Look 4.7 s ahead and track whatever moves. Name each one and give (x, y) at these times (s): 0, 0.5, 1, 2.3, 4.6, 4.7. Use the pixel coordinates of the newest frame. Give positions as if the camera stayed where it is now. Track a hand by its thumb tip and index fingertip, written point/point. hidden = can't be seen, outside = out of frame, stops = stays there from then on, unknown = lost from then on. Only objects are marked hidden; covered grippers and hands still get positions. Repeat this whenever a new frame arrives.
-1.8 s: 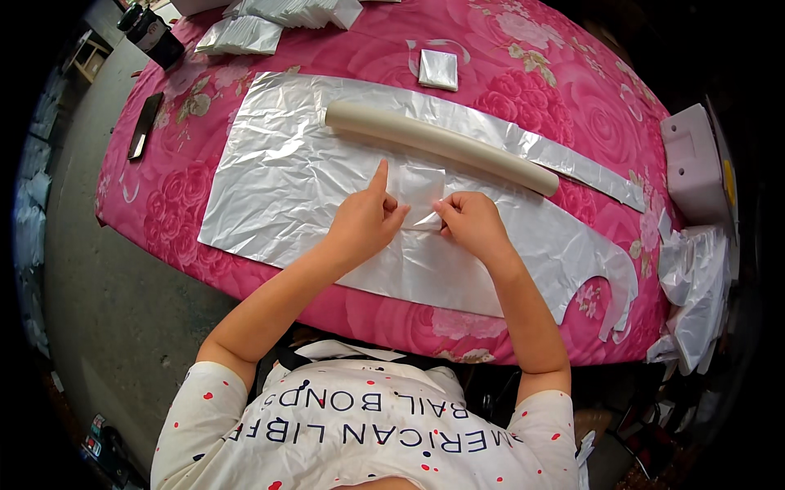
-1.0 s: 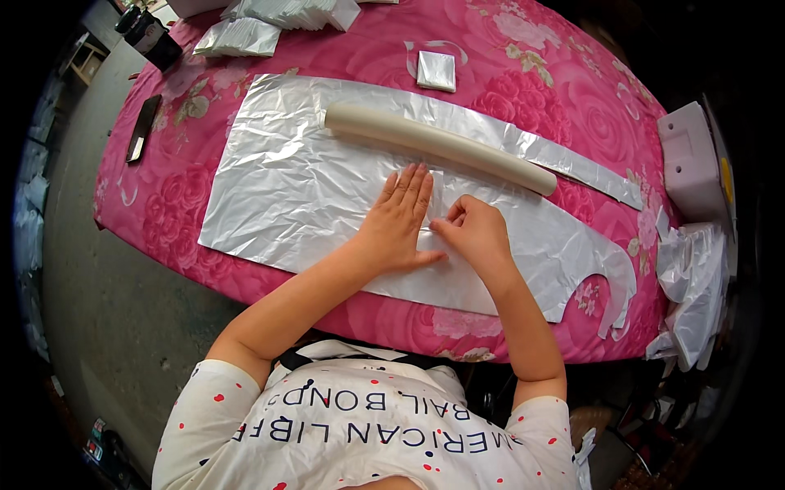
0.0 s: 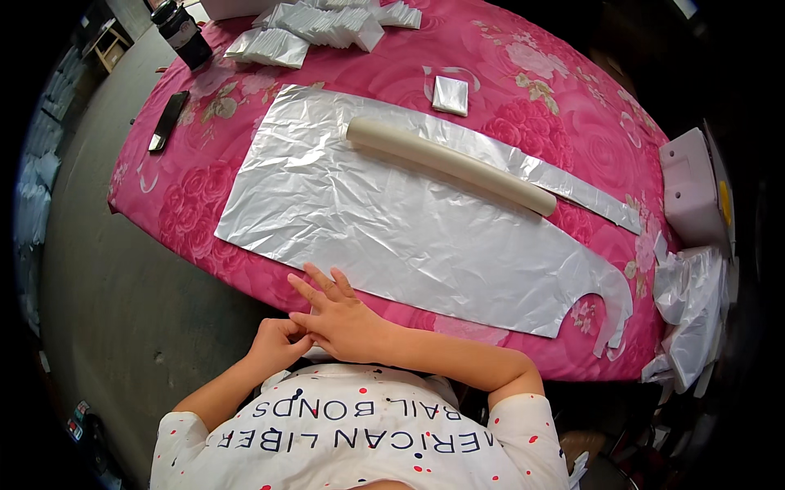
cream plastic pipe: (454, 162) (454, 162) (454, 162) (478, 248) (489, 252) (489, 252)
white plastic apron: (316, 321) (448, 87) (465, 103) (479, 100) stops
white plastic apron: (399, 214) (399, 214) (399, 214) (438, 208) stops
left hand: (313, 337)/(314, 335) (318, 301)/(325, 293) (328, 307)/(336, 299) (477, 314)/(489, 272) (459, 266)/(472, 232) (459, 266)/(472, 232)
right hand: (312, 336)/(304, 311) (458, 102)/(456, 107) (475, 111)/(486, 111) (596, 287)/(609, 276) (550, 174)/(536, 171) (559, 175)/(548, 168)

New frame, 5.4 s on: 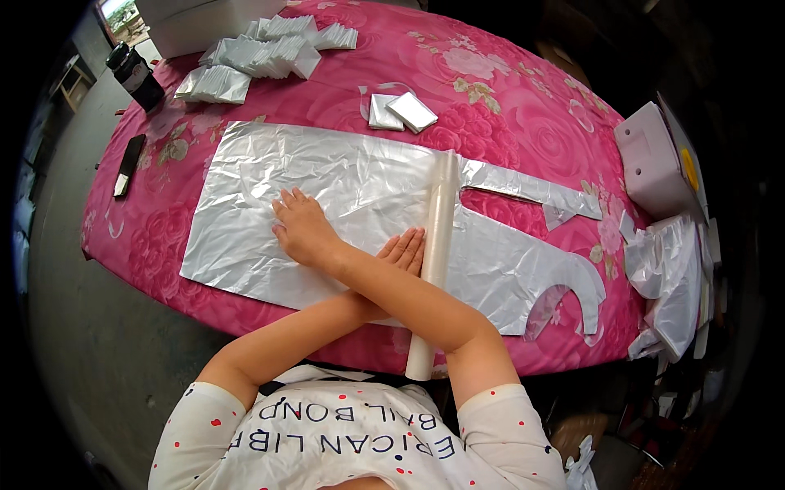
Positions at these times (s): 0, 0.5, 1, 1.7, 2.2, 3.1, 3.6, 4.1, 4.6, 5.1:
cream plastic pipe: (434, 261) (430, 261) (309, 225) (215, 219) (246, 230) (315, 299) (302, 320) (283, 359) (352, 266) (352, 266)
white plastic apron: (368, 218) (362, 219) (304, 220) (218, 202) (250, 199) (329, 280) (333, 281) (415, 229) (373, 229) (369, 232)
left hand: (418, 280)/(423, 241) (403, 168)/(422, 182) (212, 183)/(243, 175) (223, 311)/(183, 280) (219, 328)/(279, 313) (287, 368)/(292, 360) (273, 378)/(287, 370) (212, 391)/(224, 372) (323, 314)/(341, 288) (350, 364)/(356, 305)
right hand: (275, 226)/(277, 201) (438, 292)/(440, 255) (257, 375)/(230, 341) (201, 238)/(190, 203) (237, 188)/(246, 178) (383, 195)/(382, 201) (402, 199)/(407, 205) (474, 164)/(475, 170) (414, 163)/(416, 169) (391, 207)/(404, 166)

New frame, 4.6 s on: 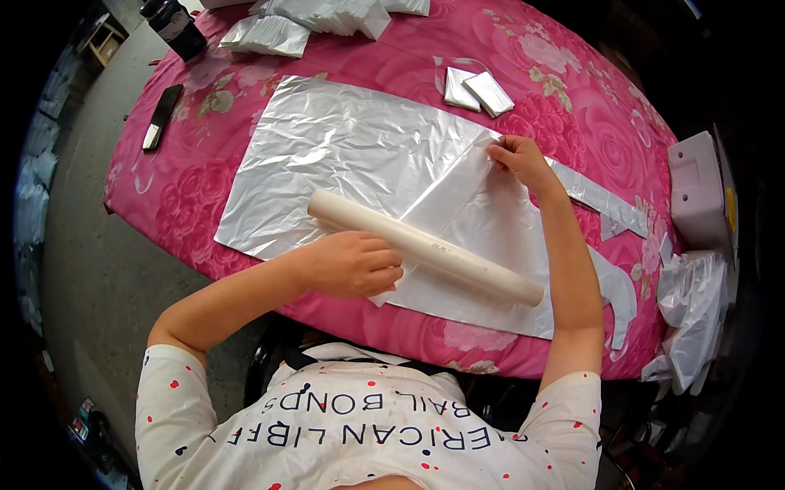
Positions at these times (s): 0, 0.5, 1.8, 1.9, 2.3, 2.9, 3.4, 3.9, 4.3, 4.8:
cream plastic pipe: (426, 249) (426, 249) (447, 157) (443, 159) stops
white plastic apron: (442, 211) (437, 213) (419, 236) (415, 237) (416, 241) (414, 272) (423, 218) (425, 219) (412, 256) (408, 219)
left hand: (377, 294)/(401, 270) (396, 349)/(412, 288) (387, 350)/(419, 317) (377, 346)/(410, 322) (384, 323)/(406, 313) (399, 280)/(412, 250) (416, 281)/(421, 232) (400, 247)/(420, 220) (386, 283)/(411, 260) (391, 236)/(376, 195)
right hand: (490, 148)/(490, 155) (469, 192)/(488, 153) (449, 165)/(447, 131) (441, 184)/(441, 147) (433, 296)/(408, 274) (435, 267)/(430, 256) (434, 235)/(437, 238) (451, 229)/(431, 209) (434, 266)/(417, 259) (426, 227)/(430, 238)

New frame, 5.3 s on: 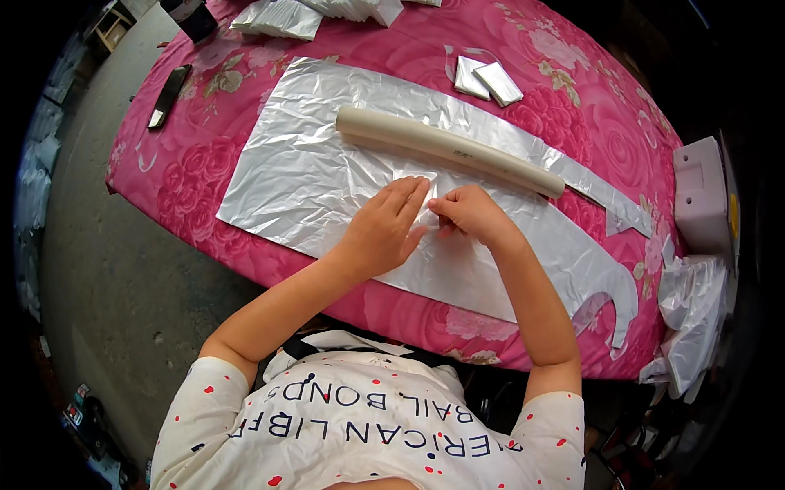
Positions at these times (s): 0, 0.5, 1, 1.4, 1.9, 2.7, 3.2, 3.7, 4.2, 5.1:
cream plastic pipe: (453, 147) (453, 147) (453, 147) (453, 147) (453, 147) (450, 152) (486, 227) (506, 247) (514, 251) (514, 251)
white plastic apron: (427, 206) (423, 207) (404, 200) (299, 288) (482, 93) (515, 94) stops
white plastic apron: (374, 184) (374, 184) (374, 184) (374, 184) (374, 184) (374, 184) (374, 184) (507, 219) (575, 252) (516, 226)
left hand: (421, 229)/(422, 178) (439, 254)/(418, 176) (317, 299)/(329, 293) (317, 319)/(326, 319) (333, 318)/(336, 300) (345, 311)/(353, 290) (483, 296)/(497, 243) (495, 323)/(514, 283) (524, 294)/(525, 269) (487, 282)/(484, 268)
right hand: (430, 205)/(439, 224) (435, 224)/(452, 211) (366, 225)/(378, 169) (288, 320)/(273, 277) (492, 95)/(488, 97) (508, 185)/(522, 157) (497, 289)/(522, 258) (617, 308)/(629, 307) (542, 307)/(542, 298) (482, 289)/(496, 278)

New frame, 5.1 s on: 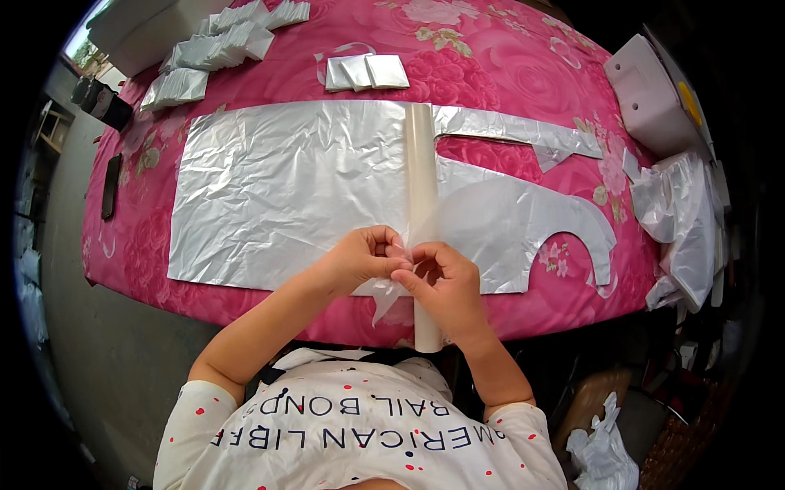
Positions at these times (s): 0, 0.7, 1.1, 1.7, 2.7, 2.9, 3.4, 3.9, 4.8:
cream plastic pipe: (424, 223) (424, 223) (426, 224) (421, 224) (419, 221) (419, 221) (419, 221) (420, 221) (230, 222)
white plastic apron: (380, 198) (388, 200) (379, 204) (363, 198) (368, 191) (364, 190) (356, 188) (349, 192) (261, 209)
left hand: (404, 264)/(401, 250) (391, 254)/(388, 254) (258, 219)/(258, 222) (389, 242)/(403, 196) (398, 243)/(402, 198) (397, 242)/(402, 198) (413, 235)/(414, 196) (370, 118)/(400, 123) (160, 295)/(177, 283)
right hand: (398, 272)/(412, 256) (579, 281)/(578, 282) (413, 328)/(437, 320) (411, 328)/(441, 325) (558, 127)/(551, 113) (595, 106)/(585, 88) (246, 202)/(243, 172) (437, 238)/(438, 199) (243, 247)/(231, 222)

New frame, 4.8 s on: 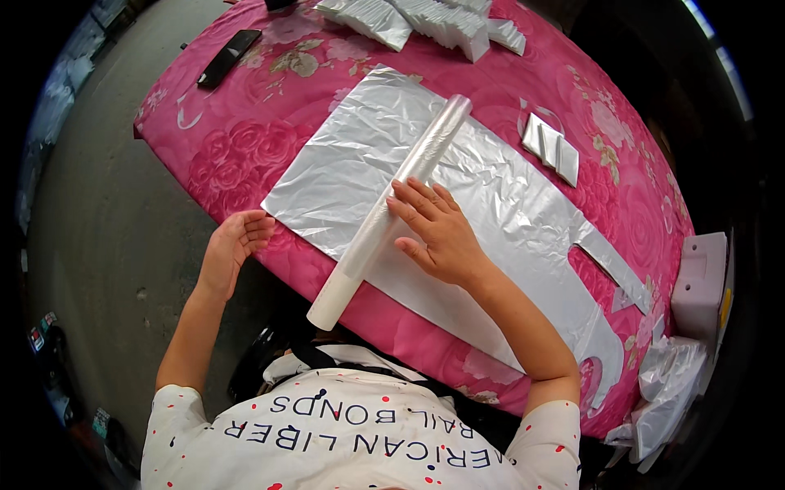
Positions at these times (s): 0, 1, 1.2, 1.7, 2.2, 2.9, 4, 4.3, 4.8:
cream plastic pipe: (390, 206) (425, 187) (470, 215) (467, 222) (414, 294) (396, 301) (474, 281) (474, 281) (587, 270)
white plastic apron: (392, 196) (441, 153) (494, 187) (487, 202) (442, 282) (452, 281) (490, 252) (491, 251) (478, 270)
left hand: (240, 216)/(264, 213) (349, 294)/(405, 294) (388, 343)/(408, 330) (403, 281)/(410, 290) (352, 340)/(350, 335) (329, 362)/(340, 341) (420, 354)/(459, 315) (424, 371)/(462, 321) (434, 374)/(471, 320)
right hand: (390, 239)/(386, 203) (419, 174)/(413, 141) (453, 221)/(448, 180) (420, 250)/(438, 222) (537, 224)/(532, 217) (547, 232)/(544, 240) (540, 201)/(536, 203) (543, 233)/(553, 208) (576, 288)/(595, 263)

